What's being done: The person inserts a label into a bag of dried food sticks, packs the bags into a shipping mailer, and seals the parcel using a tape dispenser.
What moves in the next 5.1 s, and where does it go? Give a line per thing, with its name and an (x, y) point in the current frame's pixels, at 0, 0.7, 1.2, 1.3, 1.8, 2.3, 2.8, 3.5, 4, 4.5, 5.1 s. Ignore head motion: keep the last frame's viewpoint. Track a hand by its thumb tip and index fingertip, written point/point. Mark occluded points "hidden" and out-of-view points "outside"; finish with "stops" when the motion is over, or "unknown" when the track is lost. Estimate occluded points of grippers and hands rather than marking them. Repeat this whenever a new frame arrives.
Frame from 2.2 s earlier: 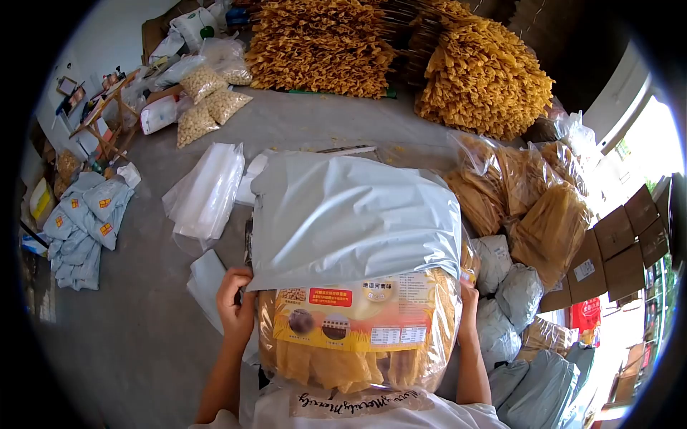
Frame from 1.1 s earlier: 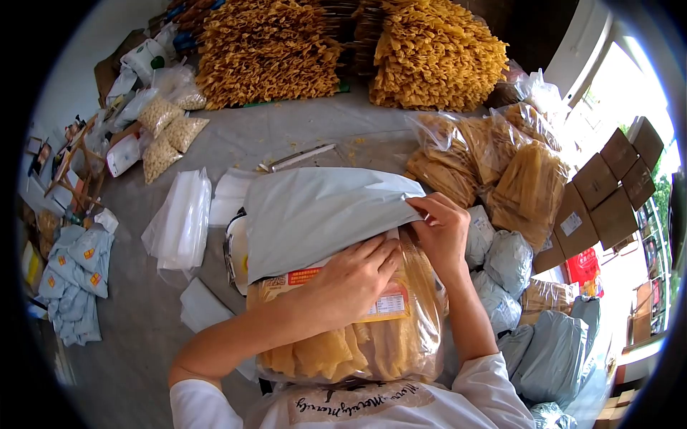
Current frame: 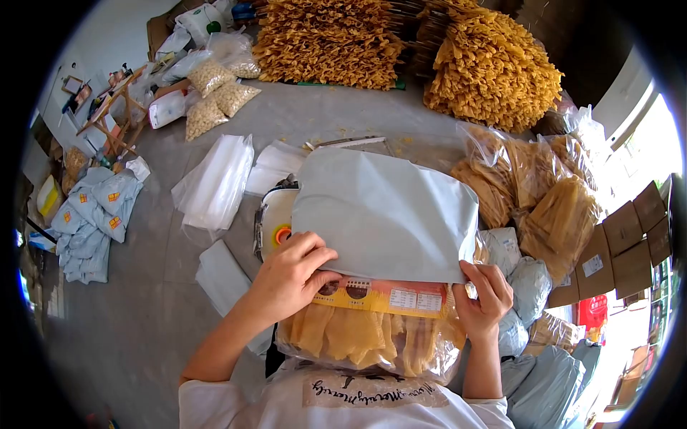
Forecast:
clear labeled bag of dried tofu sticks: (370, 311) (370, 311) (349, 367) (345, 338) (370, 294) (349, 283) (350, 288) (356, 289) (353, 273) (359, 279) (369, 267)
gray plastic shipping mailer: (381, 217) (377, 221) (351, 296) (355, 303) (378, 284) (357, 278) (357, 278) (366, 275) (360, 273) (363, 272) (369, 262)
left hand: (335, 273)/(331, 257) (277, 255)/(276, 257) (266, 351)/(265, 355) (271, 338)/(269, 337) (306, 232)/(312, 229) (359, 203)/(363, 202) (375, 205)/(374, 204) (350, 267)/(356, 253) (385, 332)/(379, 333) (311, 289)/(304, 278) (348, 258)/(339, 275)
right hand: (463, 282)/(466, 265) (473, 284)/(473, 278) (451, 348)/(449, 353) (449, 335)/(448, 343) (453, 286)/(451, 298) (372, 341)/(378, 337) (355, 240)/(362, 217) (373, 267)/(371, 259) (396, 353)/(385, 344) (405, 286)/(415, 262) (404, 266)/(408, 243)

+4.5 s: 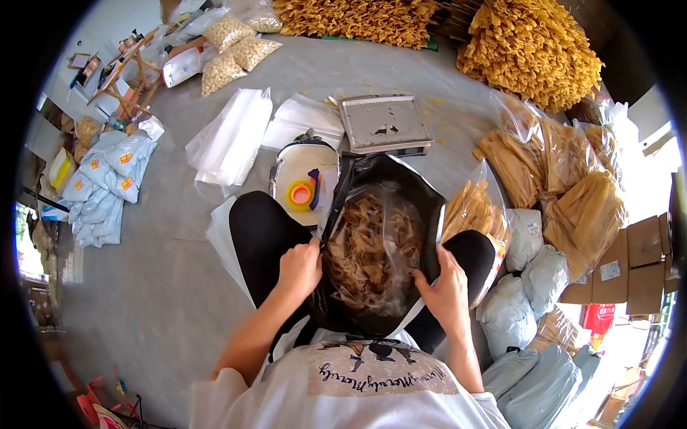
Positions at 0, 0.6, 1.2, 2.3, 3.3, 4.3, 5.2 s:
clear labeled bag of dried tofu sticks: (374, 252) (385, 241) (359, 244) hidden hidden hidden hidden
gray plastic shipping mailer: (378, 245) (385, 236) (357, 240) (354, 229) (354, 234) (350, 241) (361, 237)
left hand: (320, 257)/(314, 245) (362, 229)/(351, 247) (317, 232)/(314, 247) (384, 252)/(376, 253) (377, 279)/(375, 277) (379, 278)/(377, 279) (392, 288)/(381, 281)
right hand: (423, 266)/(437, 240) (425, 245)/(432, 218) (402, 241)/(415, 213) (330, 296)/(327, 282) (375, 192)/(370, 186) (355, 176)/(363, 166) (426, 180)/(427, 178)

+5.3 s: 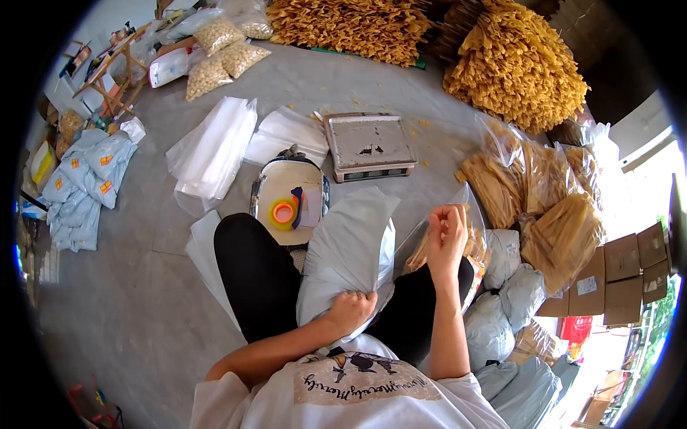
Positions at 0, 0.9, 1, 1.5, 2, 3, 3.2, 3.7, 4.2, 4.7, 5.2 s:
gray plastic shipping mailer: (349, 260) (348, 265) (345, 265) (345, 264) (334, 251) (335, 252) (339, 244) (352, 235) (368, 237) (400, 210) (368, 208)
clear labeled bag of dried tofu sticks: (467, 241) (467, 241) (467, 241) (467, 241) (467, 241) (467, 241) (467, 241) (467, 241) (467, 241) (458, 242) (488, 187)
clear adhesive liner strip: (410, 238) hidden hidden hidden hidden (441, 298) (461, 287) hidden hidden hidden hidden
left hand: (373, 310)/(365, 304) (364, 310)/(364, 308) (364, 308)/(364, 306) (332, 333)/(334, 324) (332, 326)/(335, 319) (337, 327)/(362, 303) (350, 312)/(376, 284) (369, 290)/(397, 264) (394, 276)/(410, 271) (432, 234)/(448, 227) (407, 253)/(408, 224)
right hand: (433, 216)/(436, 216) (392, 231)/(396, 239) (386, 231)/(389, 239) (391, 282)/(407, 274) (344, 303)/(356, 285) (477, 280)/(462, 283) (501, 252)/(486, 251) (470, 218)/(470, 220) (459, 201)/(471, 196) (490, 227)/(485, 233) (579, 212)/(575, 206)

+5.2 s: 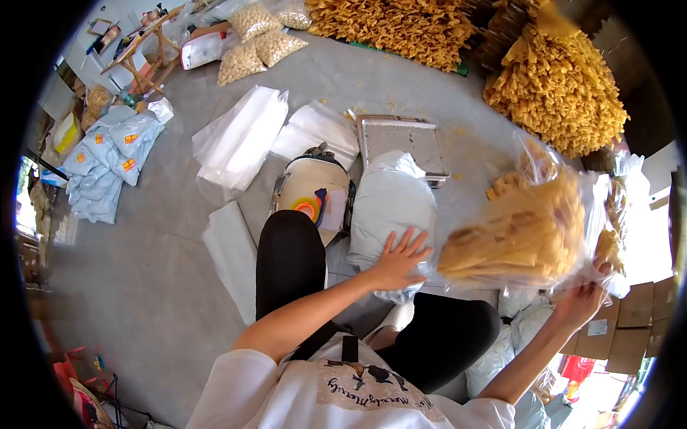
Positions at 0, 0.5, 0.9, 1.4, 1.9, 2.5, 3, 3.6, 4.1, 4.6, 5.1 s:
gray plastic shipping mailer: (392, 220) (368, 217) (348, 214) (320, 211) stops
clear labeled bag of dried tofu sticks: (521, 234) (346, 258) (357, 260) (391, 283) (410, 280) (397, 278) (390, 282) (376, 270) (366, 284) stops
gray plastic shipping mailer: hidden hidden hidden hidden hidden (257, 260) (255, 258) (246, 260) (244, 260) (245, 260) (223, 253)
stack of flat gray mailers: (233, 257) (233, 257) (233, 257) (233, 257) (231, 268) (243, 264) (237, 272) stops
left hand: (424, 278)/(430, 247) (346, 264)/(364, 261) (341, 302)/(362, 299) (246, 302)/(238, 300) (257, 304)/(245, 297) (262, 293)/(255, 293) (270, 303)/(266, 301) (255, 301)/(252, 300) (253, 292)/(252, 289) (242, 277)/(244, 277) (239, 223)/(240, 198)
right hand: (607, 270)/(605, 262) (528, 356)/(513, 331) (489, 415)/(485, 401) (419, 421)/(420, 421) (423, 423)/(430, 418) (413, 422)/(416, 414) outside/(406, 421) outside/(405, 413) (438, 423)/(432, 419) (480, 350)/(455, 365) (431, 286)/(401, 280)

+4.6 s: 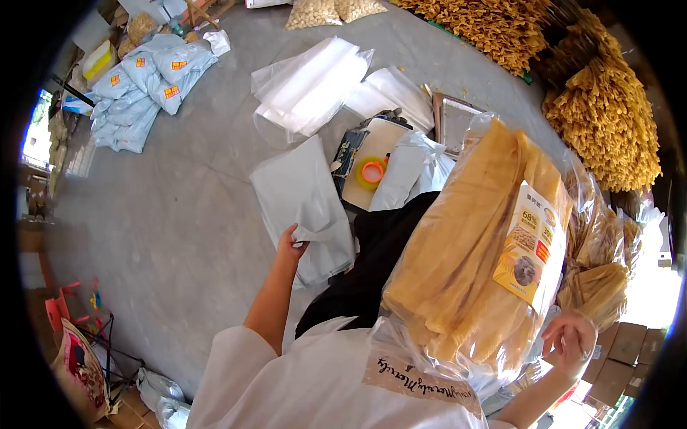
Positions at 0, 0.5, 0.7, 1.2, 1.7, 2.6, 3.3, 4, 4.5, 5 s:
gray plastic shipping mailer: (303, 209) (318, 195) (338, 137) (572, 96) (598, 218) (575, 249) (571, 229) (573, 201) (525, 140) (553, 156)
left hand: (296, 226)/(297, 226) (347, 165)/(352, 139) (337, 86)/(345, 71) (589, 237)/(599, 241) (525, 307)/(523, 305) (535, 275)/(551, 241) (558, 211)/(572, 195) (513, 116)/(523, 111) (447, 79)/(448, 71) (480, 102)/(472, 115)
right hand: (572, 317)/(553, 329) (561, 259)/(544, 250) (556, 261)/(540, 253) (593, 299)/(597, 279) (598, 279)/(607, 258) (607, 273)/(617, 272) (614, 272)/(619, 253) (622, 257)/(624, 242) (575, 214)/(573, 206) (587, 241)/(587, 234)

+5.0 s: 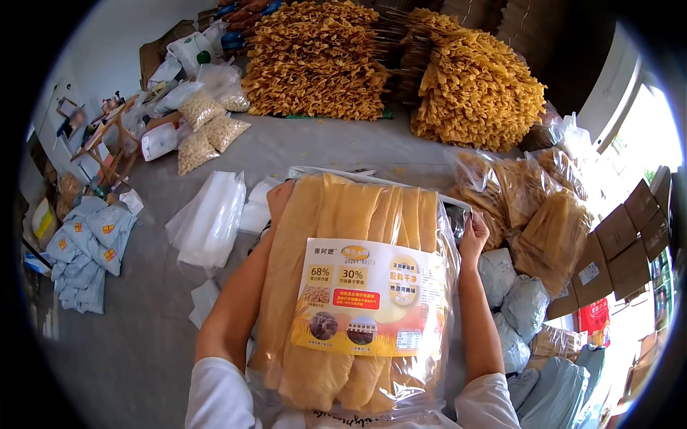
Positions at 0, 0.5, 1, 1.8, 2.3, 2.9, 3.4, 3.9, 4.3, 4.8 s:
clear labeled bag of dried tofu sticks: (356, 292) (356, 292) (356, 292) (356, 292) (360, 379) (369, 404) (409, 373) (395, 364) (375, 344) (395, 351)
gray plastic shipping mailer: (376, 179) (372, 208) (368, 209) (368, 244) (361, 271) (366, 325) (409, 324) (404, 320) (386, 308) (384, 315)
left hand: (296, 183)/(297, 196) (285, 236)/(290, 234) (289, 239)/(297, 241) (257, 284)/(257, 278) (261, 324)/(266, 323) (283, 351)/(288, 354) (420, 206)/(416, 206) (430, 217)/(428, 214) (405, 202)/(407, 198) (380, 261)/(393, 233)
right hand: (465, 215)/(461, 209) (463, 252)/(464, 229) (440, 268)/(445, 253) (460, 324)/(457, 323) (450, 342)/(446, 343) (455, 396)/(457, 393) (453, 395)/(451, 398) (398, 287)/(380, 261) (372, 255)/(369, 243) (433, 338)/(420, 326)

